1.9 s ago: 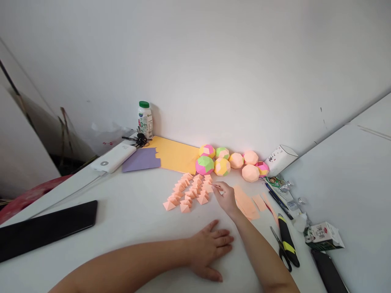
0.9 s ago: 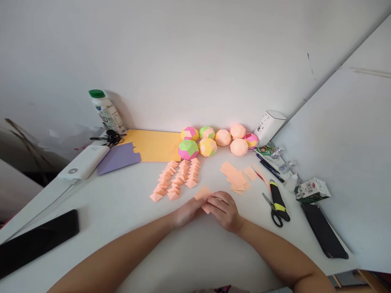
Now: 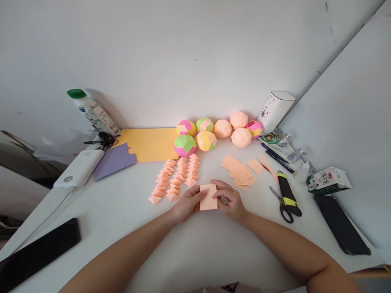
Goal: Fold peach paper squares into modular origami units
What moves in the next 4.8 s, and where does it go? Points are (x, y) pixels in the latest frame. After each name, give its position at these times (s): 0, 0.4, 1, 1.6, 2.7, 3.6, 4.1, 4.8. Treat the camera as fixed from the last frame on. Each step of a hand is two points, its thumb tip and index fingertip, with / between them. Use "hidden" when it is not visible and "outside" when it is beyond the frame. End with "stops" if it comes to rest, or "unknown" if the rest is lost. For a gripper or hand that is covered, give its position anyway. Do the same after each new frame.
left hand: (207, 189)/(214, 188) (209, 192)/(213, 194) (212, 197)/(215, 200) (211, 196)/(214, 202) (211, 193)/(209, 201) stops
right hand: (218, 197)/(214, 200) (213, 200)/(213, 203) (213, 195)/(215, 198) (213, 195)/(214, 189) (212, 196)/(216, 200) (211, 195)/(221, 202) stops

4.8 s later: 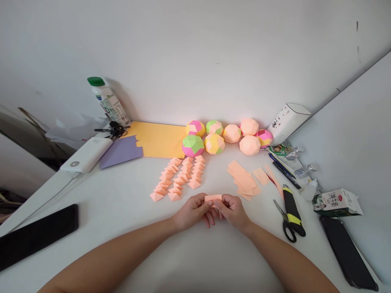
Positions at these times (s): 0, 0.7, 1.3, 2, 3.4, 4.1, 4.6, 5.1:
left hand: (215, 199)/(213, 207) (218, 204)/(213, 210) (218, 205)/(217, 214) (218, 204)/(216, 214) (216, 202)/(212, 211) (217, 205)/(213, 209) (210, 195)/(206, 200) (210, 198)/(211, 200)
right hand: (216, 201)/(223, 211) (216, 201)/(224, 212) (216, 201)/(224, 211) (215, 203)/(218, 209) (216, 206)/(217, 204) (218, 202)/(218, 205) (220, 201)/(222, 202) (216, 205)/(217, 206)

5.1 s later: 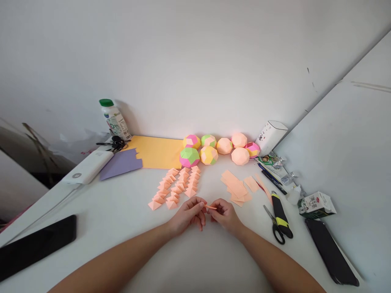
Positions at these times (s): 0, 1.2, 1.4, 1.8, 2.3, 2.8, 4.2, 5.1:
left hand: (205, 202)/(205, 205) (207, 203)/(207, 203) (208, 207)/(208, 202) (210, 207)/(209, 213) (205, 198)/(206, 206) (204, 199)/(207, 206) (210, 207)/(205, 212) (208, 203)/(207, 208)
right hand: (210, 210)/(211, 211) (211, 209)/(208, 209) (213, 204)/(208, 208) (215, 200)/(215, 208) (213, 215)/(209, 208) (210, 208)/(207, 210) (210, 207)/(208, 209) (210, 203)/(211, 211)

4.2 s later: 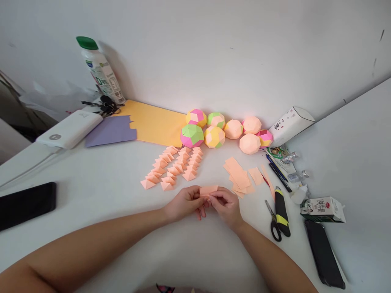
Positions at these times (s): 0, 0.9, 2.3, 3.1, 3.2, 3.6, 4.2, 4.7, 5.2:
peach paper square: (208, 191) (207, 193) (205, 193) (208, 190) (209, 192) (212, 194) (213, 198) (213, 188) (205, 194)
left hand: (211, 198)/(205, 201) (210, 194)/(207, 198) (210, 199)/(208, 206) (208, 191)/(196, 191) (208, 191)/(197, 191) (209, 193)/(210, 195) (209, 195)/(202, 198) (204, 185)/(203, 186) (206, 186)/(206, 193)
right hand: (211, 197)/(209, 199) (212, 193)/(211, 201) (211, 198)/(210, 197) (213, 197)/(215, 197) (215, 202)/(218, 193) (215, 195)/(212, 197) (216, 196)/(218, 201) (221, 195)/(218, 195) (211, 200)/(206, 200)

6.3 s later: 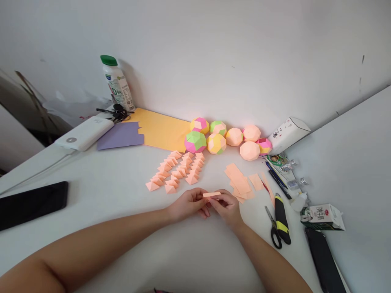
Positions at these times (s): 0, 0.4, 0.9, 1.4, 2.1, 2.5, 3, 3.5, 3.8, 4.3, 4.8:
left hand: (212, 198)/(211, 200) (213, 200)/(208, 204) (213, 200)/(205, 204) (212, 199)/(208, 202) (213, 200)/(207, 205) (213, 200)/(207, 205) (213, 207)/(206, 209) (214, 207)/(206, 210) (213, 204)/(207, 207) (214, 202)/(206, 207) (209, 199)/(202, 201)
right hand: (212, 199)/(210, 201) (213, 199)/(213, 200) (213, 199)/(216, 191) (214, 196)/(215, 204) (214, 198)/(211, 203) (214, 198)/(213, 204) (211, 207)/(214, 209) (216, 209)/(214, 209) (217, 206)/(217, 208) (213, 207)/(209, 203) (217, 200)/(214, 196)

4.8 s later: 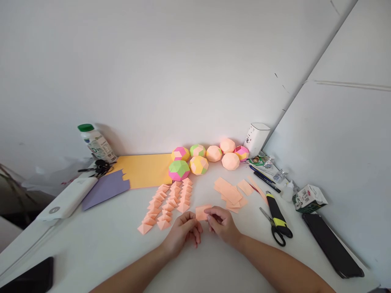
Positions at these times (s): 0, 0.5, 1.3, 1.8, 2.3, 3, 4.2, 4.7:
peach paper square: (203, 213) (201, 214) (204, 222) (203, 226) (200, 223) stops
left hand: (200, 218)/(194, 223) (200, 215)/(194, 214) (202, 219)/(194, 224) (199, 225)/(205, 213) (203, 222)/(209, 226) (204, 226)/(199, 239) (203, 224)/(205, 230) (204, 221)/(204, 227)
right hand: (208, 216)/(205, 214) (209, 224)/(201, 215) (205, 219)/(210, 224) (203, 224)/(211, 228) (203, 221)/(206, 224) (203, 222)/(205, 223) (207, 215)/(208, 221) (206, 216)/(205, 221)

